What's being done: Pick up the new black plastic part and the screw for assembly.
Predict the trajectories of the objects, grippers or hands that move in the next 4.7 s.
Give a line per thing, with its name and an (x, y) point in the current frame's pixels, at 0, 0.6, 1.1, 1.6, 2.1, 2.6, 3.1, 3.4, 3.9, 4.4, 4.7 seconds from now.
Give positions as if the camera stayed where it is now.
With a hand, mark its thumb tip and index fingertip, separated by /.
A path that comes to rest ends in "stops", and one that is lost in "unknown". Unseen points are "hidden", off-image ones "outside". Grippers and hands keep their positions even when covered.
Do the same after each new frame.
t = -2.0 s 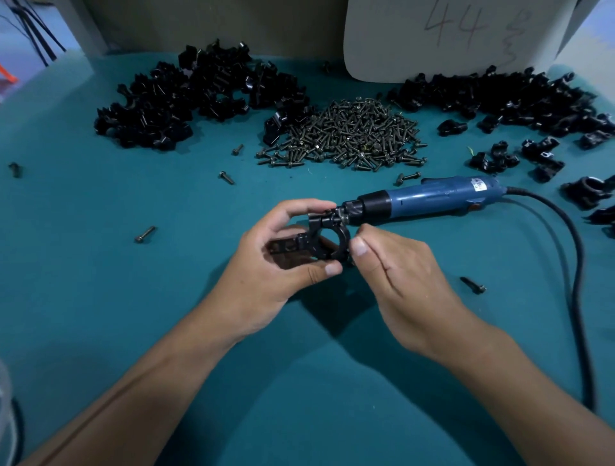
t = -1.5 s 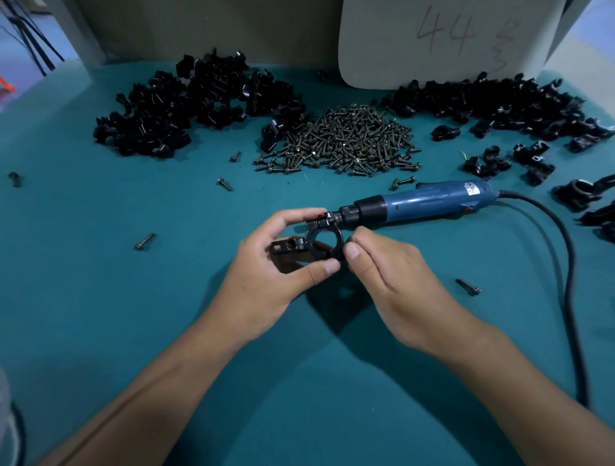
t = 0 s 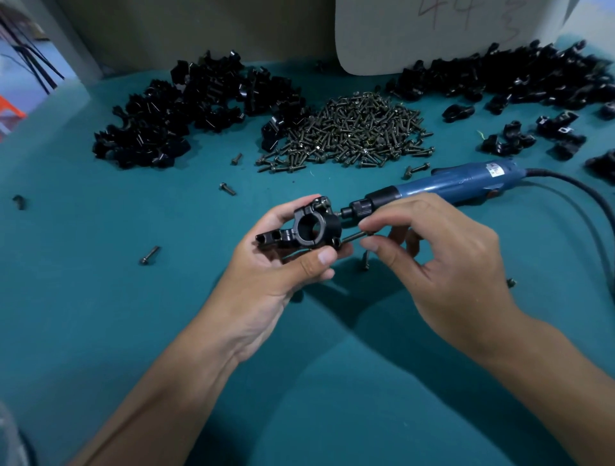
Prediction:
black plastic ring clamp: (306, 230) (313, 240) (315, 243) (315, 243) (316, 243) (322, 248) (317, 249) (317, 248) (327, 257) (336, 249) (334, 251)
dark metal screw: (354, 236) (351, 252) (347, 258) (354, 257) (357, 257) (360, 253) (364, 249) (355, 250) hidden hidden hidden
dark metal screw: (322, 204) (330, 211) (331, 217) (334, 217) (336, 216) (355, 223) (334, 216) (331, 218) (346, 230) (369, 229) (363, 226)
left hand: (336, 256)/(322, 198) (343, 272)/(325, 236) (342, 274)/(332, 250) (343, 273)/(331, 251) (349, 275)/(327, 253) (346, 269)/(317, 239) (346, 273)/(322, 253) (345, 267)/(315, 254) (365, 279)/(335, 232) (369, 282)/(354, 255) (361, 273)/(340, 237)
right hand: (370, 232)/(367, 224) (357, 246)/(359, 239) (366, 244)/(360, 248) (356, 255)/(364, 249) (357, 251)/(369, 247) (354, 248)/(368, 252) (379, 234)/(377, 252) (355, 254)/(353, 236) (356, 239)/(333, 240) (370, 233)/(358, 194) (367, 227)/(375, 252)

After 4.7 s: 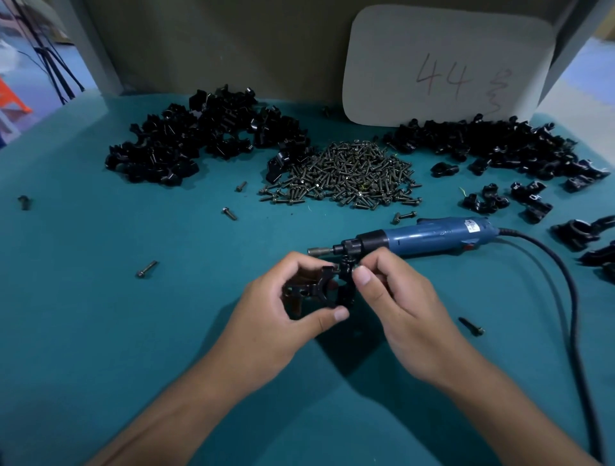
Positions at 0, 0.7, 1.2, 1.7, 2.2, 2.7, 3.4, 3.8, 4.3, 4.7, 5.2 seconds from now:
black plastic ring clamp: (325, 285) (326, 288) (327, 290) (326, 290) (330, 294) (328, 290) (320, 278) (320, 281) (306, 258) (307, 260) (311, 265)
dark metal screw: hidden hidden hidden hidden hidden (389, 277) (385, 278) (384, 279) (361, 264) (343, 279) (343, 279)
dark metal screw: (353, 266) (349, 271) (350, 277) (348, 273) (355, 279) (355, 271) (350, 270) (348, 273) (324, 239) (326, 241) (335, 250)
left hand: (347, 309)/(331, 273) (350, 313)/(333, 285) (345, 310)/(332, 272) (346, 308)/(330, 270) (347, 316)/(336, 281) (351, 311)/(334, 272) (338, 292)/(333, 263) (343, 305)/(333, 264) (319, 280)/(318, 244) (316, 281)/(317, 242) (330, 287)/(322, 246)
right hand: (356, 268)/(361, 290) (360, 273)/(358, 270) (350, 277)/(356, 286) (352, 271)/(358, 290) (362, 271)/(371, 297) (363, 267)/(364, 291) (351, 290)/(357, 285) (348, 293)/(355, 287) (369, 259)/(357, 228) (350, 280)/(374, 250) (346, 283)/(350, 265)

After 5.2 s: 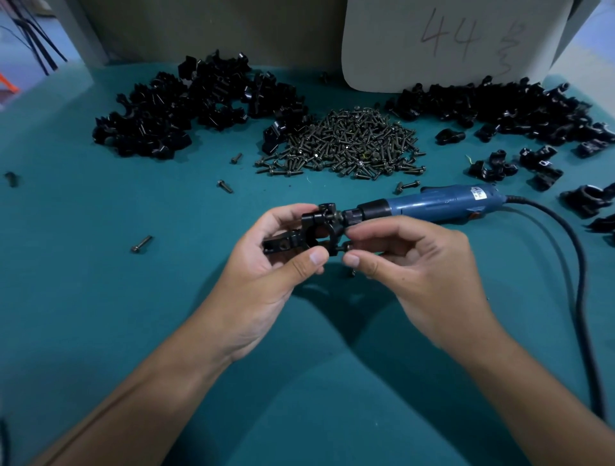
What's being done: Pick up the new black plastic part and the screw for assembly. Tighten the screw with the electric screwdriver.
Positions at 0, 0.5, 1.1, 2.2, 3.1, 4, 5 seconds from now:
black plastic ring clamp: (309, 233) (315, 240) (316, 241) (291, 234) (302, 249) (299, 253) (302, 255)
blue electric screwdriver: (423, 207) (423, 207) (423, 207) (411, 205) (529, 127) (479, 174) (463, 182)
dark metal screw: (343, 247) (344, 253) (347, 254) (321, 243) (333, 260) (330, 269) (329, 269)
dark metal screw: (334, 217) (338, 217) (335, 218) hidden (322, 237) (316, 240) (314, 243)
left hand: (329, 255)/(321, 213) (328, 261)/(324, 224) (331, 259)/(324, 228) (309, 254)/(302, 214) (316, 268)/(319, 228) (318, 260)/(318, 243) (318, 263)/(316, 242)
right hand: (346, 251)/(350, 232) (345, 248)/(355, 255) (355, 246)/(358, 262) (408, 173)/(433, 217) (512, 102)/(527, 84) (486, 130)/(507, 124) (470, 142)/(484, 143)

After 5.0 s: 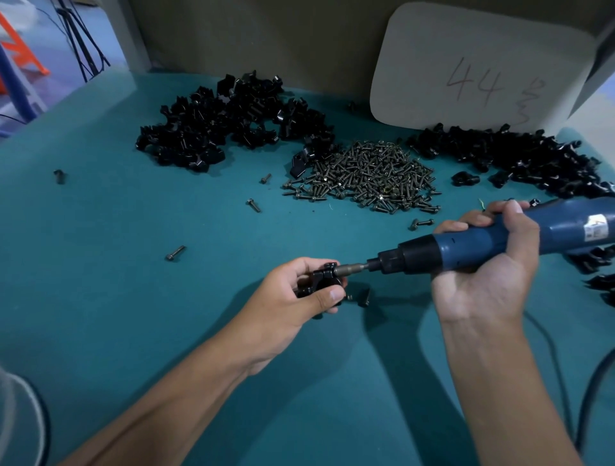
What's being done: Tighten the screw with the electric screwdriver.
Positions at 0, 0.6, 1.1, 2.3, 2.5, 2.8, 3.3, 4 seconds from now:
black plastic ring clamp: (323, 282) (324, 286) (333, 296) (328, 283) (331, 290) hidden hidden hidden
blue electric screwdriver: (480, 244) (481, 242) (514, 247) (487, 251) (489, 250) hidden hidden hidden
dark metal screw: (347, 298) (350, 302) (356, 311) (346, 294) (348, 300) hidden hidden hidden
left hand: (338, 292)/(337, 271) (345, 292)/(343, 276) (341, 297)/(353, 284) (327, 273)/(341, 268) (327, 272)/(343, 272) unknown
right hand: (488, 204)/(500, 204) (499, 200)/(501, 198) (558, 194)/(577, 177) (536, 193)/(546, 191) (537, 192)/(547, 185) unknown

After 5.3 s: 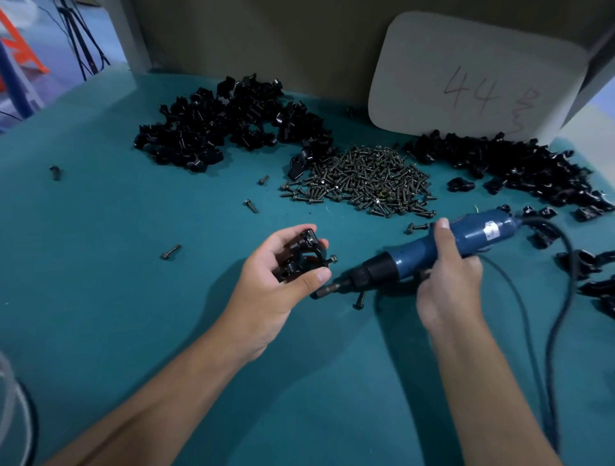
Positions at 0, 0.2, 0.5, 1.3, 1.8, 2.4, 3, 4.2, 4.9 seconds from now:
black plastic ring clamp: (304, 258) (305, 258) (306, 257) (313, 265) (313, 268) (308, 264) (285, 250) (309, 267) (309, 284)
blue electric screwdriver: (423, 255) (413, 251) (402, 262) (412, 252) (412, 252) (412, 252) (412, 251) (482, 251) (473, 261)
dark metal screw: (331, 260) (335, 260) (337, 262) hidden hidden hidden (310, 256) (335, 280) (329, 291)
left hand: (323, 273)/(312, 231) (325, 272)/(315, 233) (323, 271)/(317, 232) (335, 281)/(330, 248) (329, 279)/(326, 246) (326, 275)/(318, 245) (295, 249)/(291, 231) (322, 273)/(321, 251) (307, 245)/(283, 281)
right hand: (438, 219)/(436, 229) (425, 221)/(422, 253) (406, 223)/(409, 259) (341, 271)/(354, 300) (339, 280)/(350, 296) (361, 266)/(367, 294) (417, 226)/(417, 236) (491, 213)/(498, 210) (498, 218)/(502, 211)

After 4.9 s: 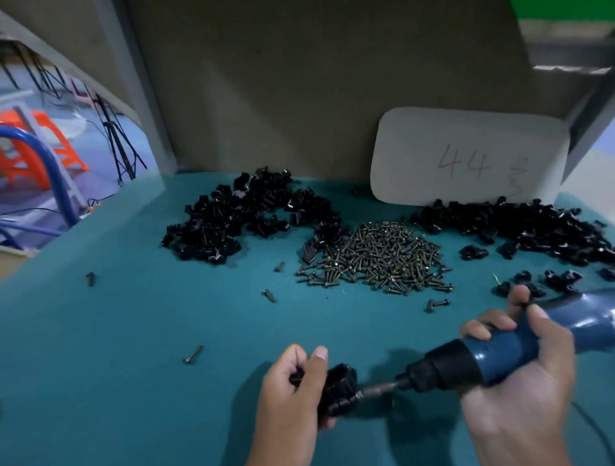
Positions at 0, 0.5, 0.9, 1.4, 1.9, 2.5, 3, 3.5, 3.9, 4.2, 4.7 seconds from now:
black plastic ring clamp: (334, 388) (327, 359) (338, 369) (342, 375) hidden hidden (340, 366) (345, 378) stops
dark metal screw: (357, 396) (358, 361) (371, 375) hidden hidden hidden (368, 378) hidden hidden hidden (366, 385)
left hand: (328, 344)/(307, 385) (348, 373)/(325, 339) (367, 383)/(357, 353) (363, 384)/(359, 359) unknown
right hand: (519, 306)/(522, 296) (512, 310)/(512, 311) (534, 317)/(536, 321) (518, 312)/(516, 317) unknown

